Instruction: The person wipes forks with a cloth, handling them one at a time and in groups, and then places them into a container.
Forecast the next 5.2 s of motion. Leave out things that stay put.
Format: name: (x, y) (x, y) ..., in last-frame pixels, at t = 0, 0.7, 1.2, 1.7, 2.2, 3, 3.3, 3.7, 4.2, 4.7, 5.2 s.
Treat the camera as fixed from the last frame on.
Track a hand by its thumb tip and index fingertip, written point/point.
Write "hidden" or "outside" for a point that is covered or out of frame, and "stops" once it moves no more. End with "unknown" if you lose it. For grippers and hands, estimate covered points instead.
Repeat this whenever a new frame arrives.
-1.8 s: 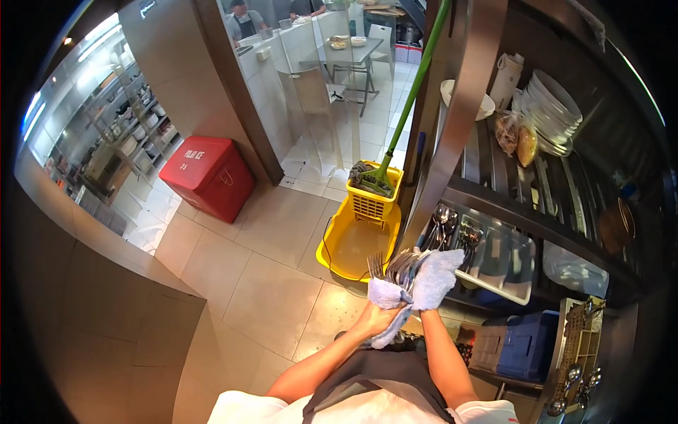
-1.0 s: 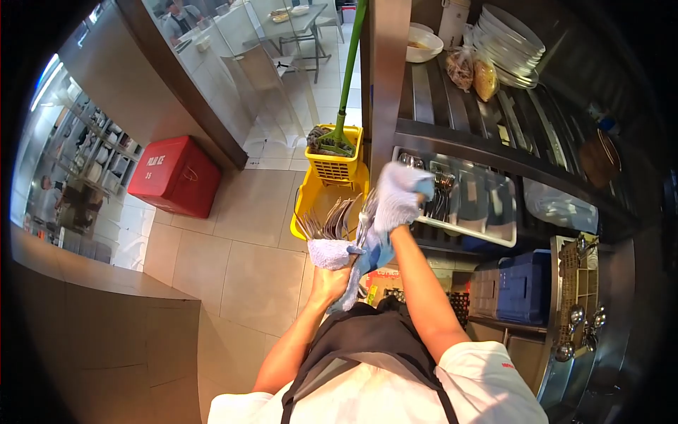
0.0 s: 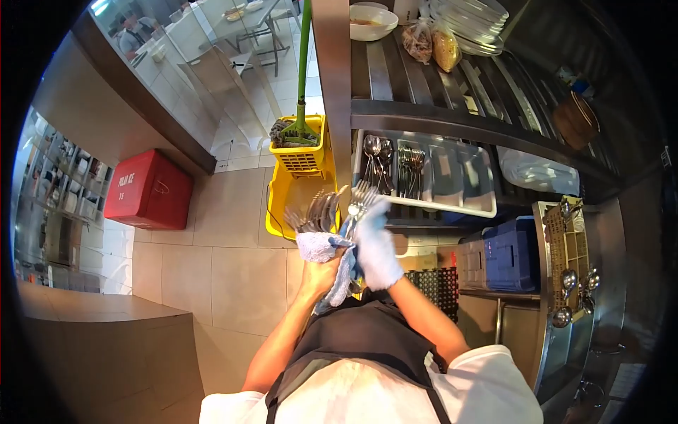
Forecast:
light blue cloth: (354, 252) (377, 254) (373, 245) (367, 261) (371, 263) (364, 247) (357, 258) (344, 261) (372, 235) (344, 266) (361, 235)
bunch of metal forks: (318, 217) (357, 226) (350, 215) (359, 224) (347, 239) (345, 234) (337, 231) (323, 237) (329, 243) (324, 238) (325, 237)
left hand: (344, 247)/(343, 244) (367, 255)/(366, 252) (365, 243)/(368, 242) (360, 262)/(359, 253) (364, 268)/(365, 267) (361, 266)/(361, 264) (353, 264)/(350, 253) (341, 270)/(337, 258) (345, 272)/(342, 259) (345, 269)/(341, 255) (345, 265)/(343, 253)
right hand: (369, 218)/(375, 220) (384, 236)/(393, 224) (372, 230)/(376, 225) (376, 258)/(368, 248) (380, 250)/(384, 239) (389, 202)/(395, 203) (371, 212)/(365, 210) (339, 227)/(344, 226) (412, 193)/(417, 199) (342, 232)/(350, 231) (389, 184)/(398, 174)

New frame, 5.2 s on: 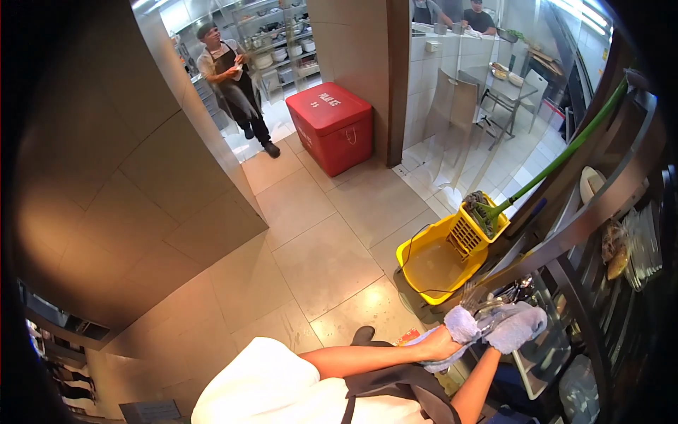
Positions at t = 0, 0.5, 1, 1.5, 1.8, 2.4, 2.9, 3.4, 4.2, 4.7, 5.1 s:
light blue cloth: (487, 329) (468, 335) (494, 344) (467, 342) (462, 337) (485, 341) (488, 334) (478, 330) (497, 325) (486, 325) (498, 332)
bunch of metal forks: (480, 310) (482, 313) (474, 310) (475, 311) (470, 302) (484, 311) (499, 309) (489, 304) (490, 311) (475, 303) (460, 272)
left hand: (471, 337)/(477, 329) (468, 344)/(475, 334) (465, 338)/(469, 332) (467, 341)/(467, 338) (464, 332)/(461, 329) (476, 331)/(472, 331) (493, 336)/(491, 338) (479, 332)/(476, 331) (484, 340)/(484, 339) (470, 333)/(471, 331) (468, 304)/(466, 306)
right hand: (526, 315)/(535, 314) (500, 313)/(509, 309) (526, 333)/(533, 335) (509, 323)/(491, 327) (490, 329)/(480, 326) (520, 330)/(520, 330) (504, 324)/(501, 318) (501, 326)/(497, 317) (546, 308)/(536, 311) (525, 320)/(516, 318) (528, 339)/(526, 335)

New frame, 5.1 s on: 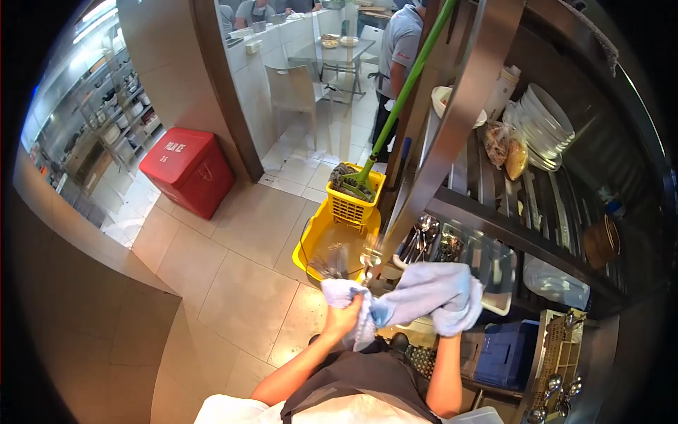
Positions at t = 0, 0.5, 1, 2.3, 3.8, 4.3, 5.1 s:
light blue cloth: (413, 297) (352, 301) (304, 294) (237, 153) (240, 122) (248, 132) (236, 139)
bunch of metal forks: (336, 265) (346, 294) (286, 283) (227, 151) (239, 115) (239, 123) (229, 135)
left hand: (362, 291)/(363, 293) (352, 317)/(351, 314) (299, 311)/(300, 306) (226, 164)/(228, 160) (225, 126)/(228, 124) (224, 133)/(227, 133) (211, 144)/(213, 143)
right hand: (452, 284)/(450, 280) (377, 283)/(373, 285) (312, 278)/(316, 269) (244, 151)/(246, 150) (252, 123)/(259, 120) (263, 139)/(271, 140) (244, 148)/(254, 145)

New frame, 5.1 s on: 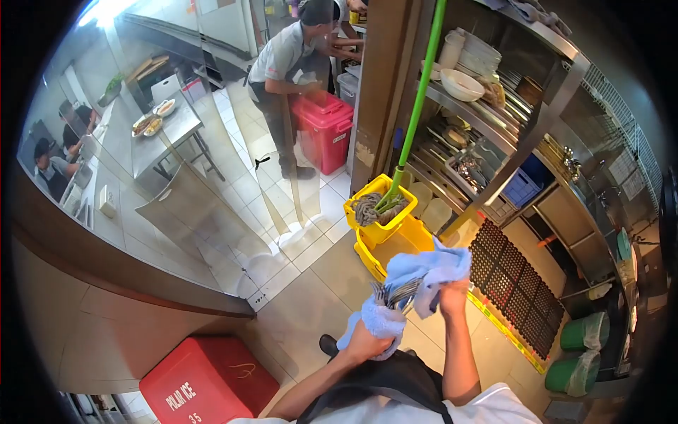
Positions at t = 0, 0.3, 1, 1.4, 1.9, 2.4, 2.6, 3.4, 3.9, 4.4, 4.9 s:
light blue cloth: (415, 281) (501, 292) (554, 309) (582, 280) (575, 258) (569, 227) (558, 220) (525, 201) (537, 204) (533, 217) (525, 215)
bunch of metal forks: (393, 295) (462, 305) (546, 291) (576, 262) (559, 232) (565, 216) (557, 210) (530, 206) (552, 230) (546, 222) (539, 218)
left hand: (397, 327)/(402, 322) (468, 331)/(470, 328) (549, 314)/(548, 312) (572, 279)/(571, 278) (562, 251)/(559, 250) (572, 226)/(570, 226) (566, 217)/(563, 217) (538, 204)/(535, 206) (555, 226)/(551, 229) (553, 218)/(548, 223) (548, 215)/(546, 218)
right hand: (446, 268)/(455, 253) (559, 291)/(542, 275) (576, 326)/(570, 314) (602, 304)/(603, 295) (596, 251)/(591, 249) (571, 218)/(565, 220) (553, 208)/(550, 210) (501, 176)/(500, 187) (511, 173)/(508, 185) (488, 180)/(484, 180) (477, 171)/(475, 171)

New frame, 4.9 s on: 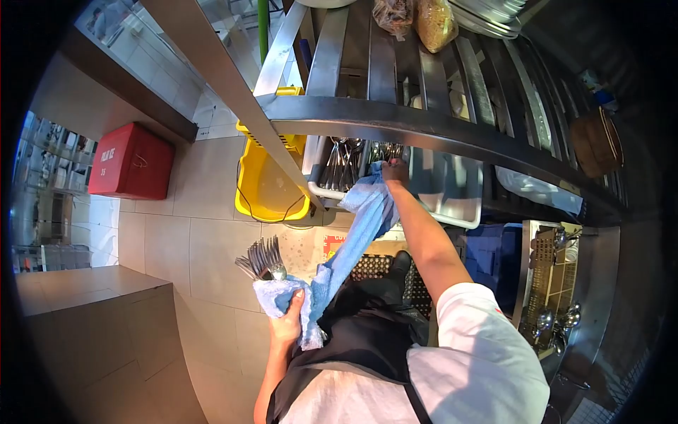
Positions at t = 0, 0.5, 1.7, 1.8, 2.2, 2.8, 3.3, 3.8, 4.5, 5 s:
light blue cloth: (335, 260) (349, 238) (342, 244) (342, 241) (348, 225) (349, 227) (338, 242) (341, 239) (348, 244) (351, 235)
bunch of metal forks: (265, 261) (273, 235) (309, 219) (313, 222) (316, 221) (319, 224) (311, 218) (312, 214) (327, 213) (328, 208)
left hand: (299, 289)/(298, 287) (295, 266)/(297, 261) (333, 253)/(333, 250) (335, 255)/(336, 255) (336, 254)/(334, 253) (342, 257)/(340, 257) (338, 248)/(337, 246) (332, 244)/(331, 236) (341, 241)/(342, 235) (346, 241)/(344, 236)
right hand: (387, 158)/(393, 159) (420, 198)/(397, 190) (363, 216)/(351, 211) (367, 206)/(356, 198) (367, 166)/(374, 162) (359, 175)/(360, 171) (347, 206)/(349, 209) (341, 213)/(344, 216) (347, 222)/(347, 217) (350, 214)/(350, 210)

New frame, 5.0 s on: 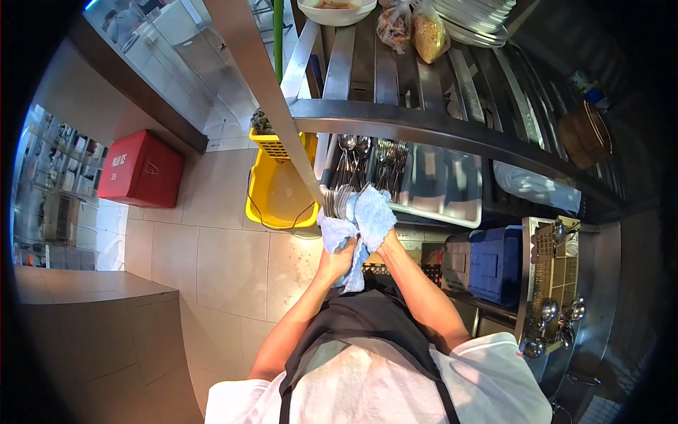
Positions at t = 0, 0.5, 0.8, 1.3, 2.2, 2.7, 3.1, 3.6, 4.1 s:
light blue cloth: (360, 228) (361, 218) (352, 221) (352, 239) (363, 238) (357, 237) (361, 236) (369, 215) (357, 221)
bunch of metal forks: (339, 204) (330, 198) (336, 198) (329, 213) (346, 214) (333, 211) (335, 210) (343, 209) (340, 206)
left hand: (356, 234)/(354, 229) (346, 228)/(347, 228) (352, 226)/(352, 224) (346, 239)/(348, 239) (356, 251)/(355, 246) (351, 249)/(356, 242) (348, 243)/(352, 243) (359, 240)/(357, 232) (354, 244)/(357, 235)
right hand: (360, 208)/(359, 205) (382, 155)/(365, 161) (362, 178)/(352, 190) (356, 218)/(361, 208) (364, 218)/(363, 211) (368, 212)/(361, 208) (370, 212)/(363, 207) (393, 172)/(386, 160) (362, 189)/(365, 189)

